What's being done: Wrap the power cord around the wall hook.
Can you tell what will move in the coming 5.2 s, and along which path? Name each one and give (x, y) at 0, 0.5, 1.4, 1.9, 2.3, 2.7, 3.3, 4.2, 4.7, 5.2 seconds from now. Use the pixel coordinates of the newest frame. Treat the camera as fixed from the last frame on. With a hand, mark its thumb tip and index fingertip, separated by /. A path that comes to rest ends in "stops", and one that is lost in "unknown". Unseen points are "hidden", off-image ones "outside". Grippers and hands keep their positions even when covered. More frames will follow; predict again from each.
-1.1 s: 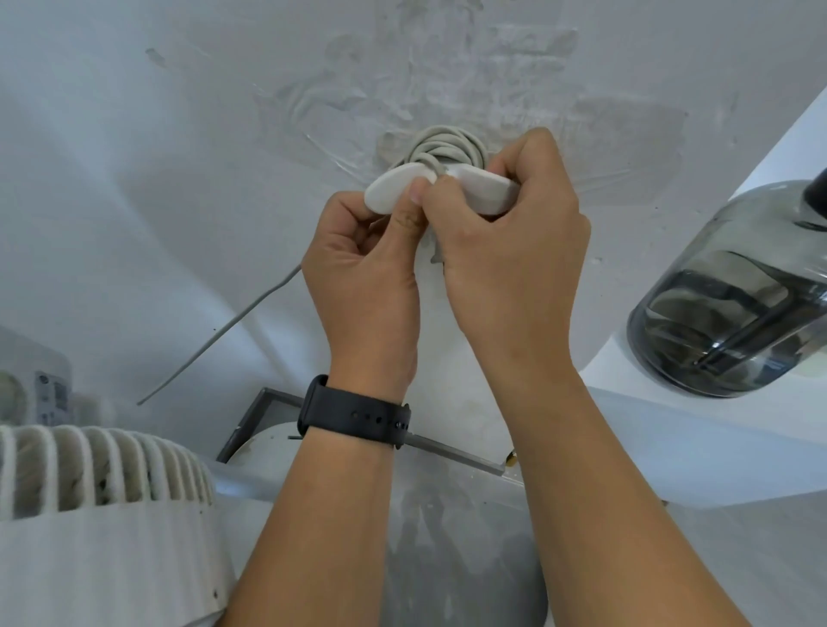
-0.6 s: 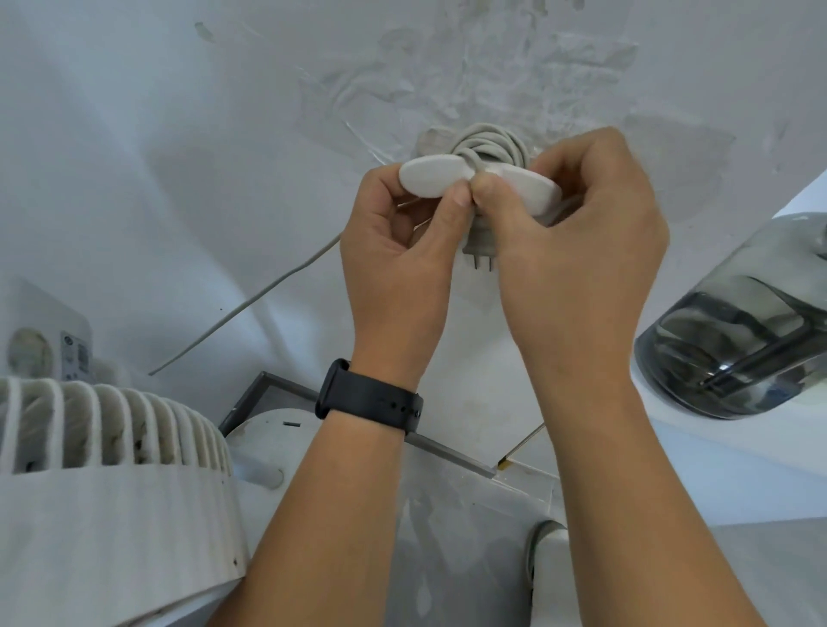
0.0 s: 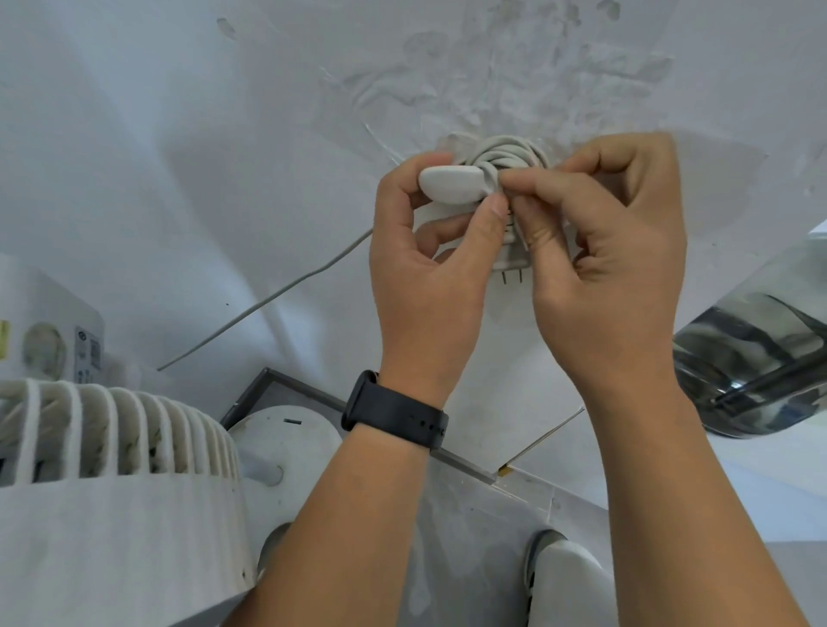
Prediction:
left hand: (493, 208)/(451, 170) (480, 201)/(478, 194) (479, 208)/(481, 201) (486, 206)/(477, 201) (489, 192)/(466, 210) (483, 195)/(464, 208) (484, 193)/(456, 198) (484, 206)/(446, 193) (484, 202)/(454, 192) (486, 212)/(481, 213)
right hand: (529, 188)/(517, 172) (513, 183)/(512, 187) (525, 194)/(521, 176) (535, 213)/(526, 182) (513, 226)/(529, 180) (503, 204)/(525, 179) (506, 217)/(524, 176) (508, 216)/(540, 182) (511, 218)/(531, 179) (512, 224)/(531, 189)

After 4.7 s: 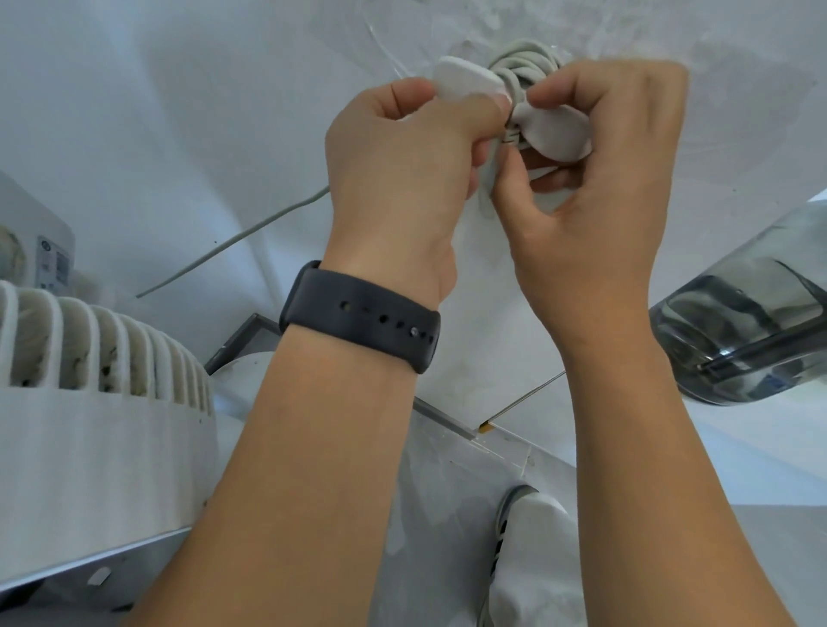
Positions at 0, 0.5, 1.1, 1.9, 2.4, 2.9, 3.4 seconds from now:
light grey power cord with plug: (518, 72) (520, 71) (519, 68) (519, 78) (515, 75) (518, 79) (562, 55)
left hand: (494, 124)/(462, 109) (495, 137)/(490, 134) (492, 110)/(476, 56) (486, 116)/(463, 75) (487, 119)/(453, 48) (474, 115)/(467, 64) (599, 178)/(640, 176)
right hand: (523, 144)/(549, 100) (522, 153)/(547, 113) (512, 146)/(550, 103) (514, 141)/(541, 107) (520, 137)/(541, 107) (526, 153)/(540, 104) (708, 151)/(693, 129)

